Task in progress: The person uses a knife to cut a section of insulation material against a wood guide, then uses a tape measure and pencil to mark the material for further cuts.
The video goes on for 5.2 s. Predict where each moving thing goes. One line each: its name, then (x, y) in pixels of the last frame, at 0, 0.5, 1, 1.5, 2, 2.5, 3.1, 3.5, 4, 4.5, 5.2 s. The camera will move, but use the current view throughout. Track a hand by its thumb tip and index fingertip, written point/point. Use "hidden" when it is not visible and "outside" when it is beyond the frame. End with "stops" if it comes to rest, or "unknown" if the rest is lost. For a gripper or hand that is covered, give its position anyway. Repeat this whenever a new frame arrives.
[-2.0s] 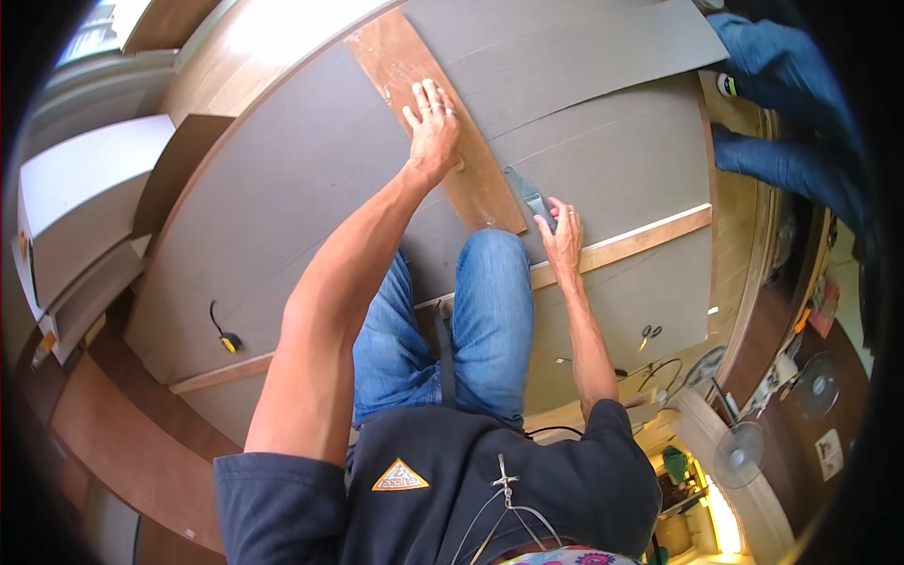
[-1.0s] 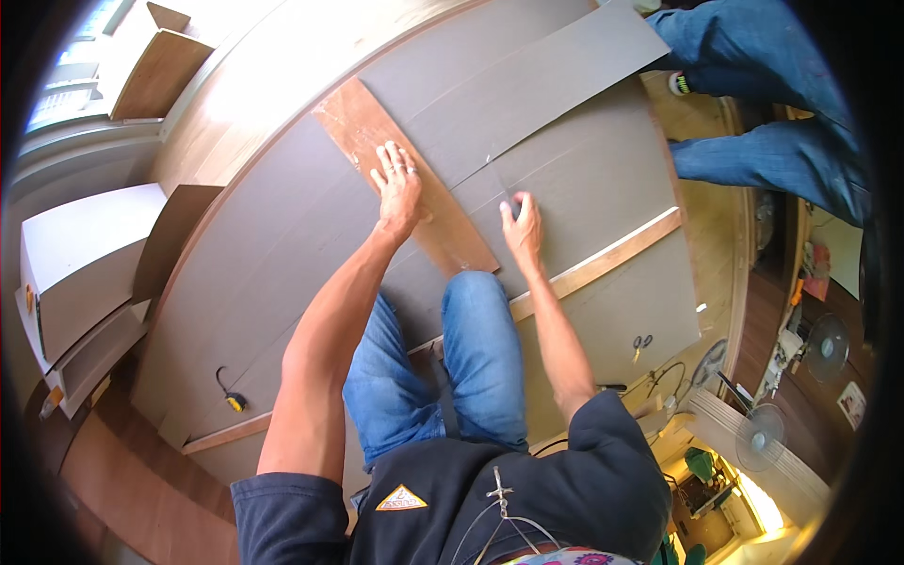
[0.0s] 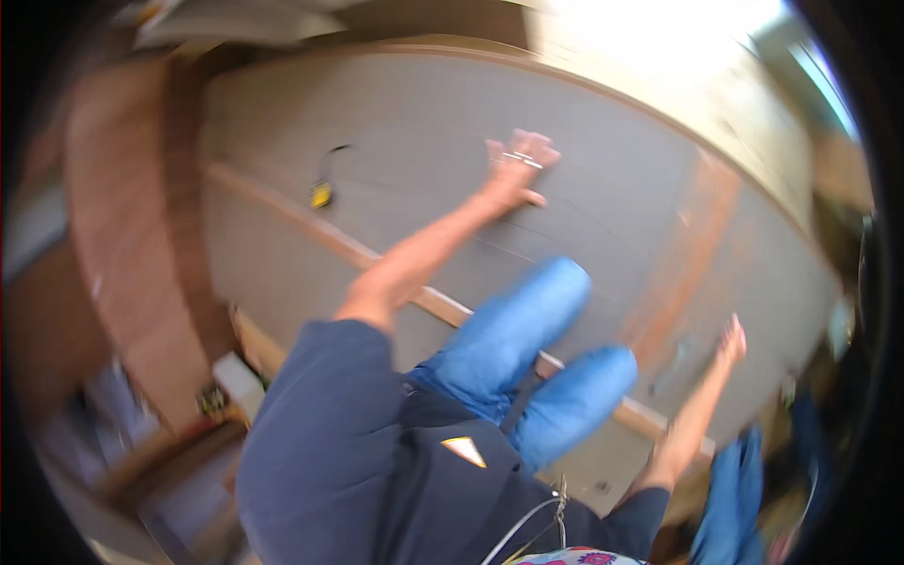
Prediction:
knife with blue-grey handle: (672, 364) (672, 364) (672, 364) (672, 364) (672, 364) (672, 364) (672, 364) (672, 364) (672, 364) (672, 364) (684, 347)
short wide wooden guide board: (685, 258) (685, 258) (676, 260) (678, 263) (675, 267) (675, 267) (670, 270) (678, 278) (680, 278) (681, 271) (673, 256)
long grey laminate strip: (452, 153) (545, 176) (532, 177) (518, 166) (506, 159) stops
left hand: (538, 203)/(551, 153) (535, 205)/(556, 161) (528, 201)/(553, 166) (525, 199)/(549, 163) (626, 251)/(653, 207) (621, 259)/(650, 205) (622, 257)/(648, 208) unknown
right hand: (737, 316)/(733, 311) (683, 287)/(714, 295) (625, 267)/(673, 271) (629, 264)/(676, 266) (608, 336)/(644, 339) (617, 324)/(653, 328) (611, 304)/(660, 301) (612, 304)/(662, 300) (612, 305)/(661, 300) (612, 306)/(661, 301) (677, 342)/(696, 349)

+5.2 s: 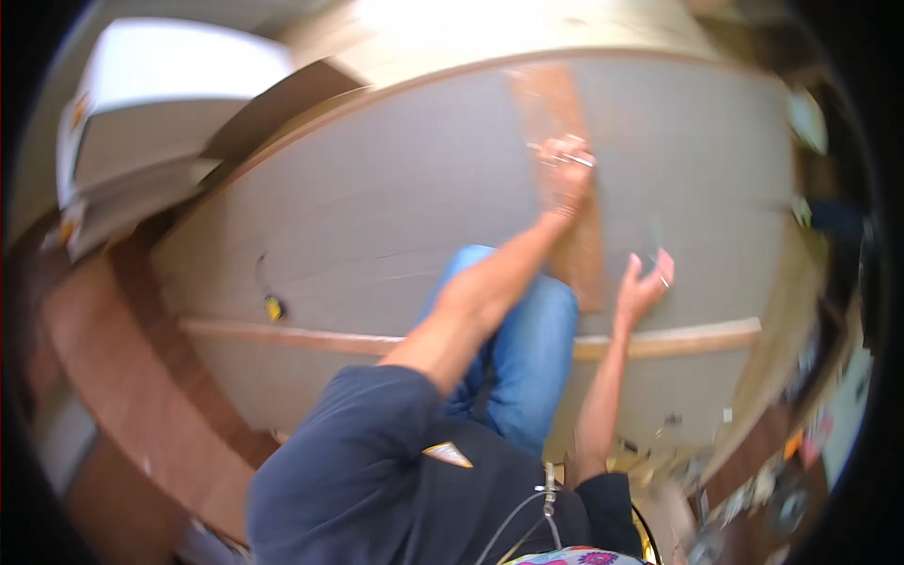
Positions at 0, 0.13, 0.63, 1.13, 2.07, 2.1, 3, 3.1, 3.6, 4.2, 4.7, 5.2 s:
knife with blue-grey handle: (654, 254) (650, 253) (638, 244) (603, 181) (596, 174) (596, 173) (607, 218) (604, 194) (597, 171) (603, 250) (604, 175) (597, 173)
right hand: (636, 258)/(661, 251) (646, 264)/(671, 260) (626, 255)/(644, 249) (602, 191)/(606, 187) (593, 183)/(599, 180) (592, 183)/(599, 180) (603, 231)/(610, 228) (601, 202)/(608, 201) (592, 181)/(599, 180) (598, 261)/(606, 260) (596, 183)/(604, 186) (592, 184)/(601, 185)

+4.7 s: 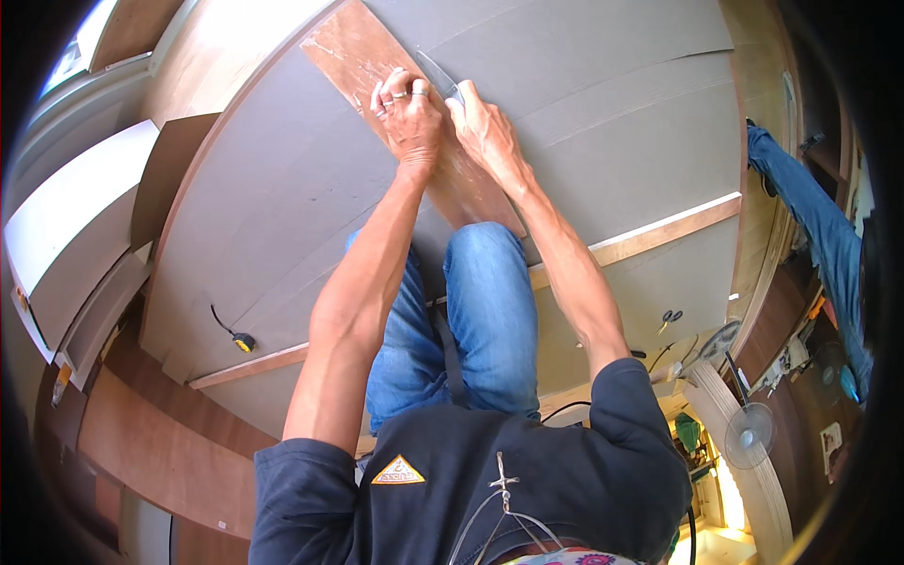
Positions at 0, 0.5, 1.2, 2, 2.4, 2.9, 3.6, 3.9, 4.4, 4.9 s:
knife with blue-grey handle: (453, 90) (447, 92) (532, 195) (539, 203) stops
short wide wooden guide board: (417, 120) (416, 121) (425, 125) (423, 120) (416, 122) (408, 122) (369, 146) stops
shorter grey laminate piece: (586, 47) (586, 47) (586, 47) (603, 47) (628, 45) (653, 58) (212, 18) (174, 120) (165, 175) (164, 179)
left hand: (425, 95)/(426, 90) (427, 95)/(428, 91) (425, 94)/(425, 93) (422, 93)/(424, 90) (425, 94)/(427, 89) (428, 91)/(429, 86) (268, 201)/(260, 195) (255, 231)/(243, 230) stops
right hand: (452, 102)/(465, 100) (450, 104)/(462, 100) (529, 202)/(540, 198) (620, 64)/(617, 77) (563, 86)/(565, 85) (578, 100)/(585, 90) (436, 1)/outside (210, 77)/(198, 66) (154, 166)/(144, 166) (338, 147)/(320, 119)

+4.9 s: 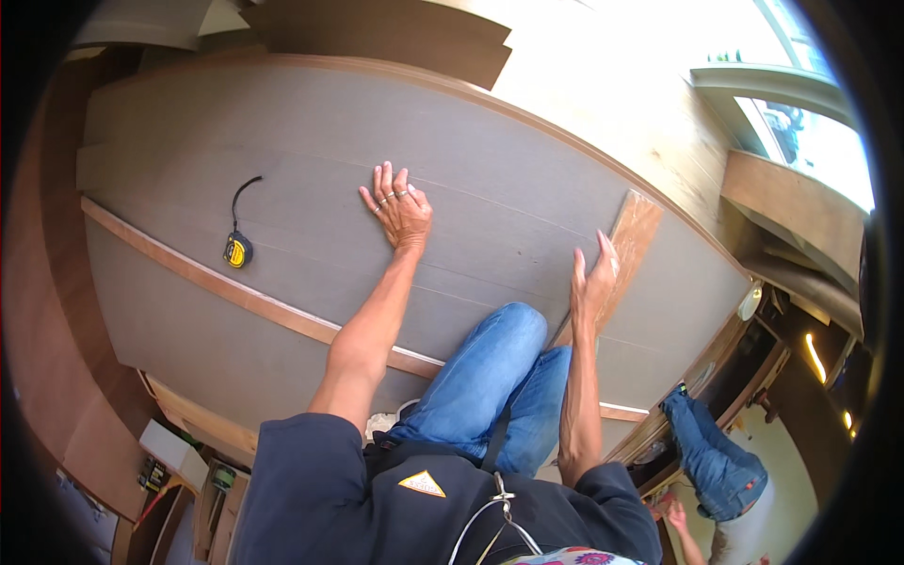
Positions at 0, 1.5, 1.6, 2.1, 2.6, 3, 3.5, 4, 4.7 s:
short wide wooden guide board: (616, 266) (609, 380) stops
long grey laminate strip: (360, 198) (360, 198) (360, 198) (393, 168) (363, 211) stops
yellow and black tape measure: (237, 250) (237, 250) (237, 250) (237, 250) (237, 250) (243, 248) (275, 251) (448, 426) (479, 454)
left hand: (410, 188)/(403, 171) (398, 170)/(387, 153) (400, 171)/(383, 154) (362, 346)/(354, 337) (355, 334)/(349, 323) (264, 243)/(245, 232) (300, 244)/(276, 222) (458, 392)/(458, 353) (478, 402)/(475, 375)
right hand: (581, 252)/(602, 234) (586, 378)/(613, 382) (599, 354)/(623, 354) (630, 263)/(629, 258) (615, 311)/(626, 301) (580, 332)/(587, 319) (471, 320)/(484, 294) (450, 398)/(437, 355) (462, 434)/(481, 387)

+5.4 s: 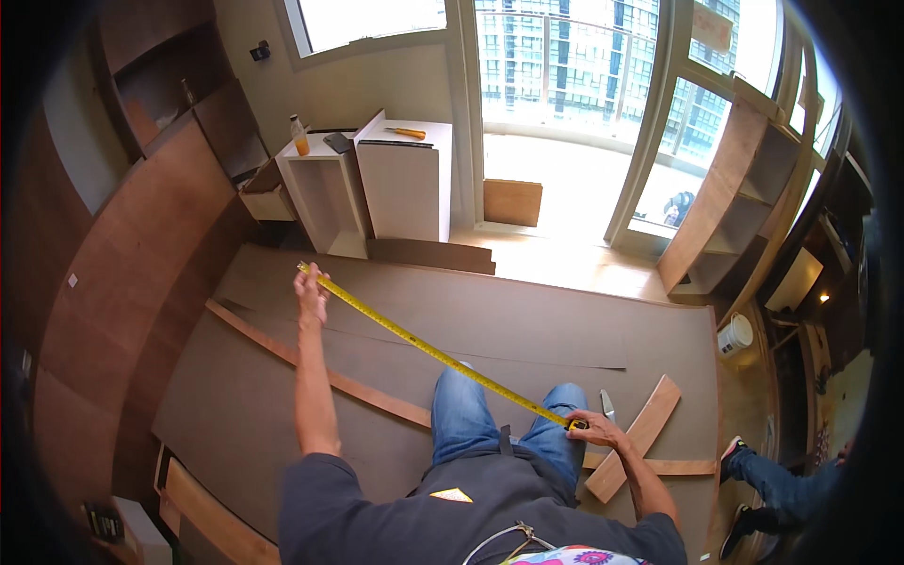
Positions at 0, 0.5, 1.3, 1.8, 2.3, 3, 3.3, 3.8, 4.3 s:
yellow and black tape measure: (578, 425) (529, 414) (624, 418) (599, 372) (540, 342) (531, 338) (564, 342) (625, 337) (625, 339)
left hand: (314, 268)/(310, 269) (484, 384)/(490, 388) (318, 287)/(318, 288) (388, 336)/(390, 338) (393, 343)/(380, 347) (399, 338)/(386, 331) (396, 338)/(379, 332) (380, 342)/(361, 335) (378, 342)/(359, 333)
right hand: (569, 437)/(568, 420) (517, 424)/(519, 410) (623, 432)/(622, 433) (609, 383)/(611, 388) (538, 347)/(540, 351) (532, 347)/(532, 351) (572, 355)/(568, 359) (628, 360)/(633, 363) (626, 359)/(631, 361)

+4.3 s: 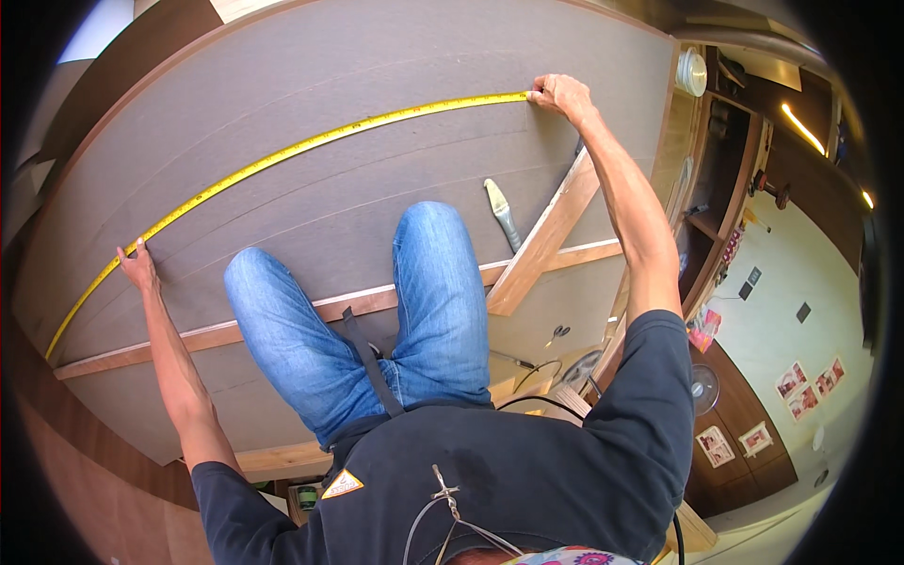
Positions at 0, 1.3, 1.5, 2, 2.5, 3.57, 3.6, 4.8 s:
yellow and black tape measure: (544, 93) (543, 95) (542, 96) (531, 99) (531, 99) (547, 142) (545, 146) (254, 355)
left hand: (139, 237)/(118, 248) (138, 239)/(119, 249) (138, 241)/(118, 252) (146, 239)/(123, 249) (147, 238)/(123, 247) (135, 257)/(126, 272) (131, 260)/(125, 276) (111, 444)/(108, 439)
right hand: (531, 93)/(538, 92) (537, 96)/(537, 93) (537, 96)/(536, 93) (539, 92)/(546, 91) (537, 93)/(547, 92) (546, 134)/(548, 129) (548, 141)/(550, 140) (252, 389)/(231, 338)

